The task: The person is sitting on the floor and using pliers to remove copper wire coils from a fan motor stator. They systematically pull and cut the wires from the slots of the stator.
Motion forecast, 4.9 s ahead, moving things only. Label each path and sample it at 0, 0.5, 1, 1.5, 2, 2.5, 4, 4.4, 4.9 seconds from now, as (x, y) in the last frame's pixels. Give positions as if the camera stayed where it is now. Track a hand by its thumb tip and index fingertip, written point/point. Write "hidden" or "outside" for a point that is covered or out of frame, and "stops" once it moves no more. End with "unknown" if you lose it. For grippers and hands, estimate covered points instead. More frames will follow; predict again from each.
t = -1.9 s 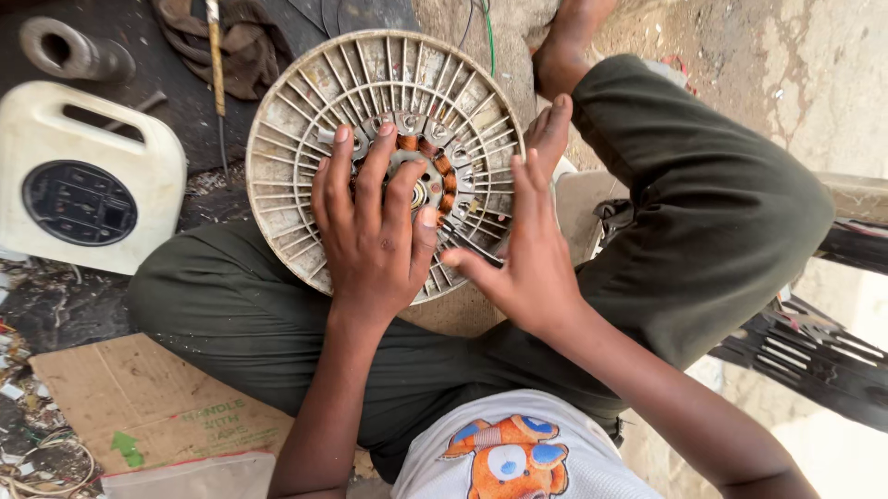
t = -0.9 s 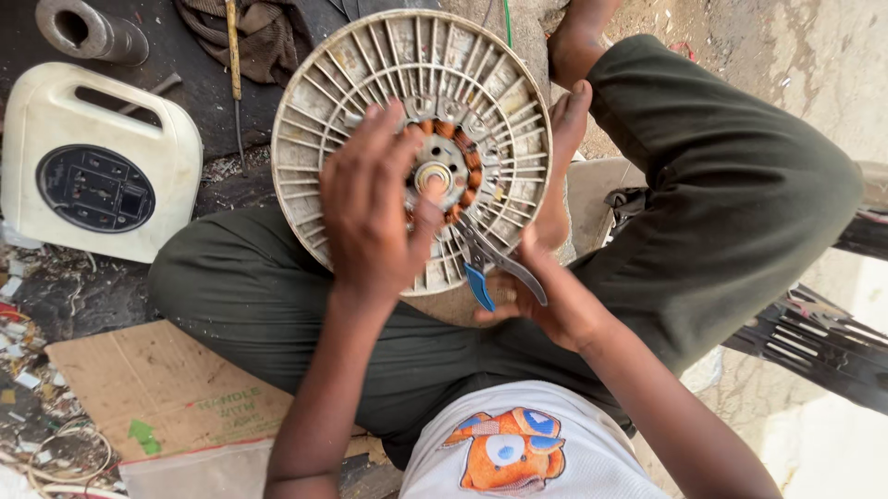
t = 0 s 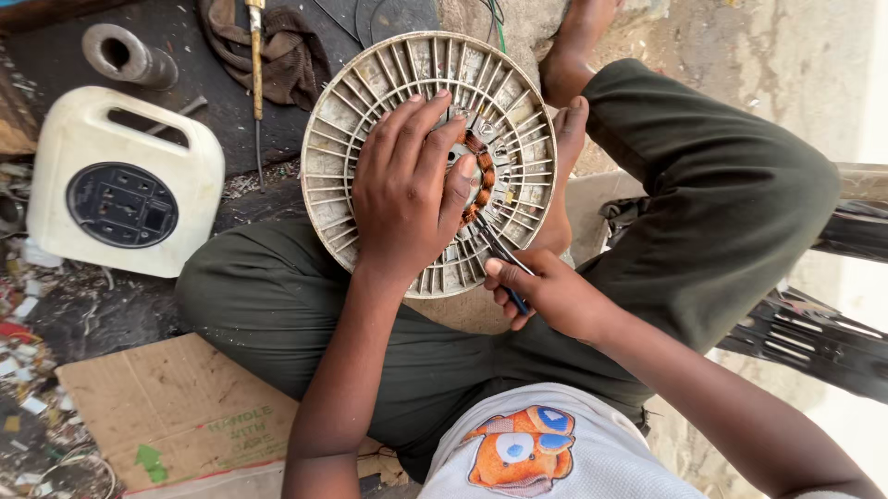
blue-handled cutting pliers: (499, 254) (504, 242) (560, 221) (551, 218) (539, 242) (516, 240) (516, 238) (503, 228) (504, 220)
left hand: (462, 155)/(455, 123) (468, 162)/(455, 125) (494, 206)/(464, 143) (480, 200)/(465, 141) (481, 198)/(476, 139) (477, 200)/(466, 133) (458, 197)/(472, 134) stops
right hand: (492, 262)/(494, 291) (489, 263)/(516, 293) (544, 251)/(559, 252) (541, 258)/(547, 257) (540, 260)/(544, 259) (523, 251)/(534, 249) (540, 232)/(547, 229) (500, 248)/(518, 238) (517, 243)/(523, 219)

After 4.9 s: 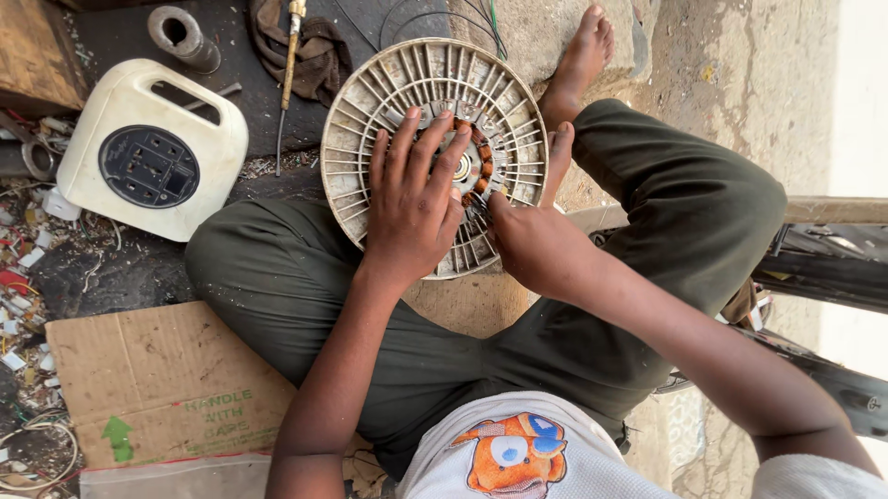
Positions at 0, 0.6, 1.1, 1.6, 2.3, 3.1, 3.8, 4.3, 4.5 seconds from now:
blue-handled cutting pliers: (484, 215) (492, 228) (496, 219) (500, 339) (488, 241) (487, 231) (492, 230) (537, 257) (521, 261)
left hand: (450, 190)/(462, 129) (446, 188)/(456, 129) (451, 188)/(456, 128) (453, 192)/(455, 140) (459, 195)/(464, 145) stops
right hand: (495, 237)/(502, 215) (477, 250)/(473, 251) (479, 244)/(499, 267) (490, 356)/(493, 348) (503, 259)/(504, 260) (506, 252)/(501, 230) (507, 243)/(504, 237) (582, 235)/(523, 289) (560, 272)/(515, 289)

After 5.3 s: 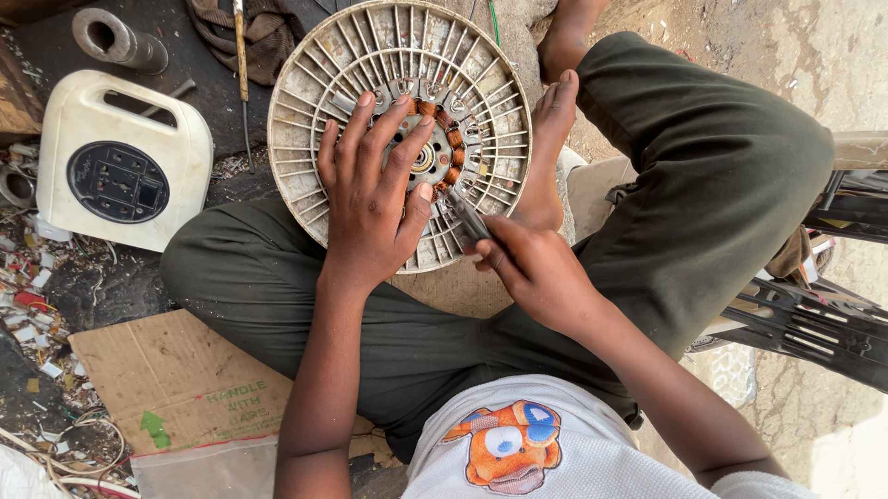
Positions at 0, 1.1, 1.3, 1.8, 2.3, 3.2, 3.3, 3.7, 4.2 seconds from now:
blue-handled cutting pliers: (470, 219) (471, 228) (470, 225) (474, 221) (466, 212) (455, 213) (456, 202) (451, 207) hidden
left hand: (423, 179)/(427, 126) (425, 180)/(427, 127) (425, 180)/(427, 127) (435, 182)/(425, 126) (425, 183)/(426, 125) (423, 185)/(410, 129) stops
right hand: (481, 245)/(478, 230) (490, 241)/(483, 219) (492, 240)/(482, 212) (499, 237)/(484, 210) (497, 232)/(482, 210) (470, 233)/(452, 199) (479, 240)/(456, 203) (474, 220)/(467, 212) (482, 204)/(477, 193)

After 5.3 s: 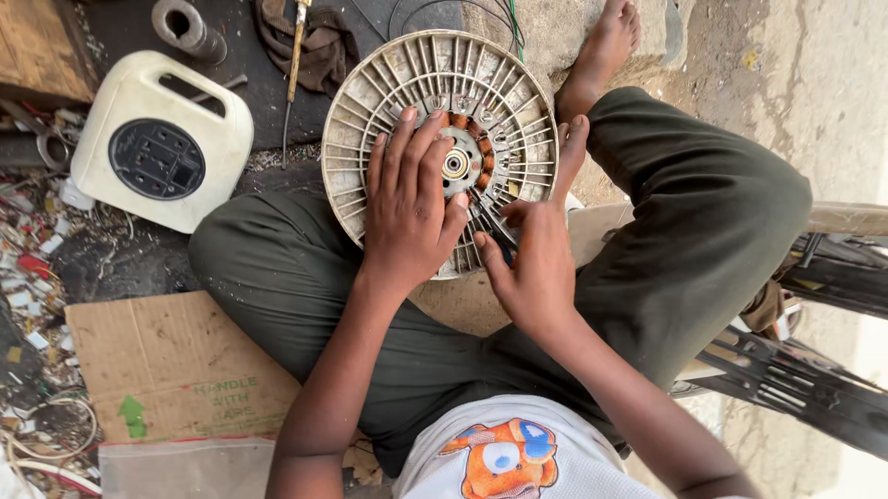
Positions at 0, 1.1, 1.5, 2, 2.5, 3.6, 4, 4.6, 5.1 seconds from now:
blue-handled cutting pliers: (495, 226) (500, 209) (529, 257) (541, 259) (544, 254) (505, 244) (488, 228) (499, 211) (496, 203)
left hand: (458, 192)/(445, 140) (460, 198)/(443, 141) (464, 189)/(432, 145) (462, 184)/(438, 141) (467, 195)/(433, 145) (403, 156)/(358, 99) (485, 259)/(480, 256) (526, 247)/(523, 243) (523, 228)/(535, 234)
right hand: (485, 239)/(513, 217) (476, 228)/(512, 238) (510, 276)/(505, 263) (531, 281)/(521, 273) (541, 274)/(543, 239) (534, 249)/(520, 227) (520, 226)/(508, 212) (529, 216)/(511, 201) (511, 218)/(507, 200)

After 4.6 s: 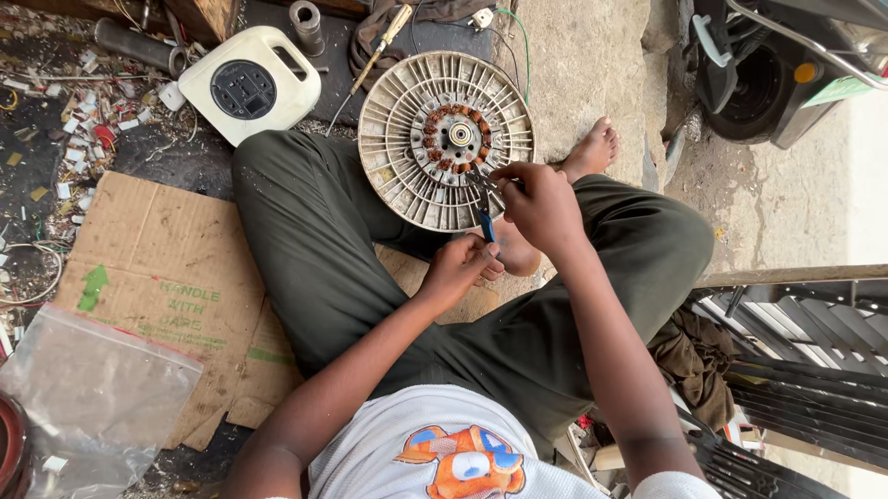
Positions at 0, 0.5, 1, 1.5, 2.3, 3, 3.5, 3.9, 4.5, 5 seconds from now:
blue-handled cutting pliers: (484, 198) (484, 195) (481, 189) (469, 187) (465, 179) (454, 186) (470, 207) (457, 216) (478, 227) (480, 235)
left hand: (495, 248)/(493, 258) (496, 240)/(504, 253) (493, 234)/(497, 251) (474, 222)/(483, 238) (461, 206)/(471, 229) (446, 215)/(455, 240) (427, 214)/(435, 231) (457, 99)/(452, 83) (460, 109)/(460, 99) (471, 166)/(455, 122)
right hand: (506, 181)/(496, 178) (493, 187)/(493, 176) (495, 176)/(491, 172) (488, 185)/(486, 187) (483, 176)/(493, 175) (446, 191)/(460, 189) (472, 203)/(464, 211) (448, 217)/(440, 228) (454, 227)/(456, 250) (460, 234)/(461, 243)

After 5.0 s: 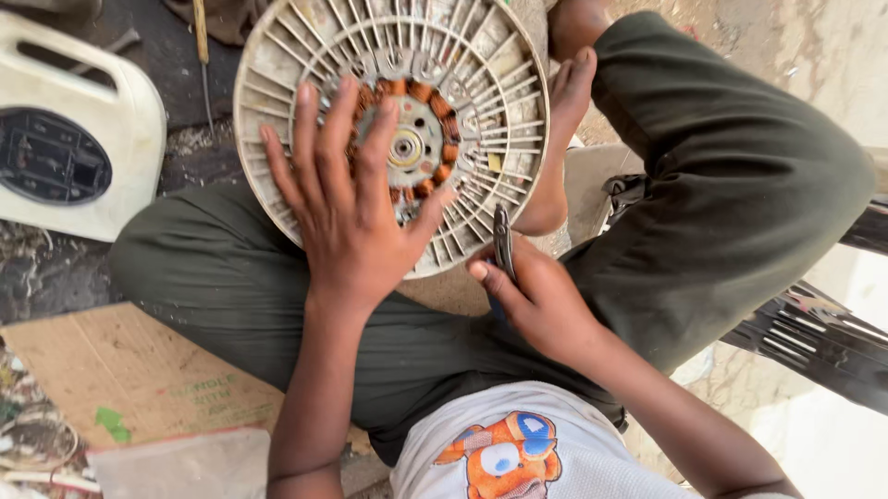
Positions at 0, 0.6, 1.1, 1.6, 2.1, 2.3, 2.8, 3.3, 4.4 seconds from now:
blue-handled cutting pliers: (502, 247) (497, 249) (489, 246) (468, 241) (476, 217) (478, 213) (482, 206) (487, 192) (488, 183)
left hand: (456, 189)/(391, 112) (433, 177)/(399, 108) (428, 175)/(398, 108) (417, 169)/(399, 103) (404, 196)/(408, 103) (413, 196)/(410, 106) (416, 200)/(407, 113) (421, 197)/(408, 107) (427, 183)/(419, 102)
right hand: (476, 269)/(479, 263) (486, 270)/(480, 248) (482, 271)/(493, 268) (489, 272)/(481, 268) (492, 234)/(489, 243) (477, 226)/(497, 244) (474, 215)/(504, 233) (491, 199)/(527, 205) (494, 199)/(515, 182)

